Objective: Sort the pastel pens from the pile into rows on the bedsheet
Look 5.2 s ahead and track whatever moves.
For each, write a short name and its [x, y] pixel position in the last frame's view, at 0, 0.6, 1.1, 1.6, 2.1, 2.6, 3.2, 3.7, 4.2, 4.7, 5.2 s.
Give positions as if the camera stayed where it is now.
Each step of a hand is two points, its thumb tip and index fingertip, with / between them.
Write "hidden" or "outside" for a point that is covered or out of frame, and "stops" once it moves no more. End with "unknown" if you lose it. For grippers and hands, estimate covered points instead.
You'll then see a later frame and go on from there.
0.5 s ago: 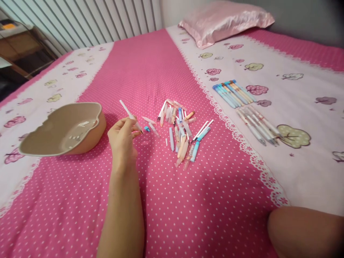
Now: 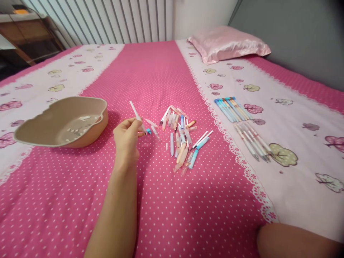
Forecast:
pale pink pen with white refill: [138, 117] [137, 116] [138, 116] [145, 117] [146, 117] [162, 120] [167, 123] [167, 123] [164, 122] [144, 123] [146, 125]
peach pen barrel: [191, 124] [191, 124] [191, 124] [189, 126] [189, 127] [187, 117] [186, 118] [186, 126] [187, 123] stops
left hand: [142, 121]/[142, 121] [142, 121]/[142, 122] [143, 121]/[143, 123] [149, 124]/[151, 122] [151, 123]/[152, 123] [166, 129]/[166, 127] [171, 130]/[171, 128] [171, 131]/[171, 130] [168, 129]/[167, 128] [146, 129]/[149, 130] [149, 131]/[150, 131]

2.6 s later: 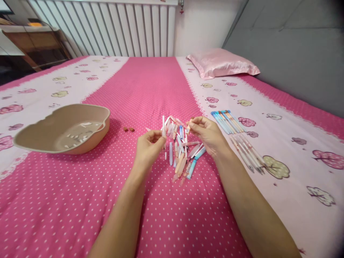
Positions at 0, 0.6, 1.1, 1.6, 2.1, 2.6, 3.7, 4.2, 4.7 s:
pale pink pen with white refill: [163, 130] [168, 133] [169, 133] [165, 132] [146, 132] [148, 134] [158, 136] [157, 135] [171, 137]
translucent pink pen barrel: hidden hidden hidden hidden hidden hidden [183, 127] [193, 111] [194, 110]
peach pen barrel: [188, 129] [187, 130] [186, 137] stops
left hand: [167, 138]/[167, 137] [172, 140]/[171, 138] [172, 141]/[172, 139] [169, 139]/[167, 138] [148, 138]/[151, 139] [151, 139]/[152, 140] [161, 141]/[162, 143] [159, 140]/[161, 141] [172, 143]/[173, 142]
right hand: [188, 123]/[193, 123] [184, 128]/[191, 124] [186, 138]/[184, 134] [207, 145]/[198, 145] [212, 147]/[205, 142] [199, 136]/[194, 131] [185, 130]/[182, 132] [193, 120]/[192, 117] [188, 118]/[188, 117]

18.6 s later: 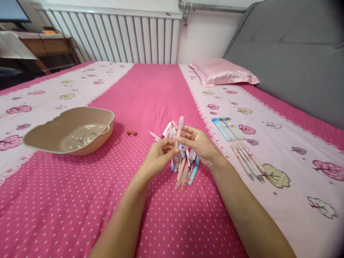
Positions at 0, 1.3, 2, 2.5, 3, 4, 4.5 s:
pale pink pen with white refill: [177, 143] [177, 144] [176, 145] [167, 137] [181, 146] [214, 185] [214, 186]
translucent pink pen barrel: [181, 125] [179, 124] [177, 127] [160, 121] [175, 129] [212, 162] [210, 163]
left hand: [183, 150]/[179, 147] [182, 150]/[180, 149] [185, 155]/[176, 152] [177, 142]/[169, 141] [159, 154]/[151, 145] [137, 247]/[123, 210] [137, 252]/[123, 213]
right hand: [176, 139]/[176, 131] [175, 139]/[175, 132] [174, 142]/[173, 135] [169, 147]/[168, 136] [183, 154]/[178, 148] [213, 194]/[211, 188] [213, 194]/[210, 186]

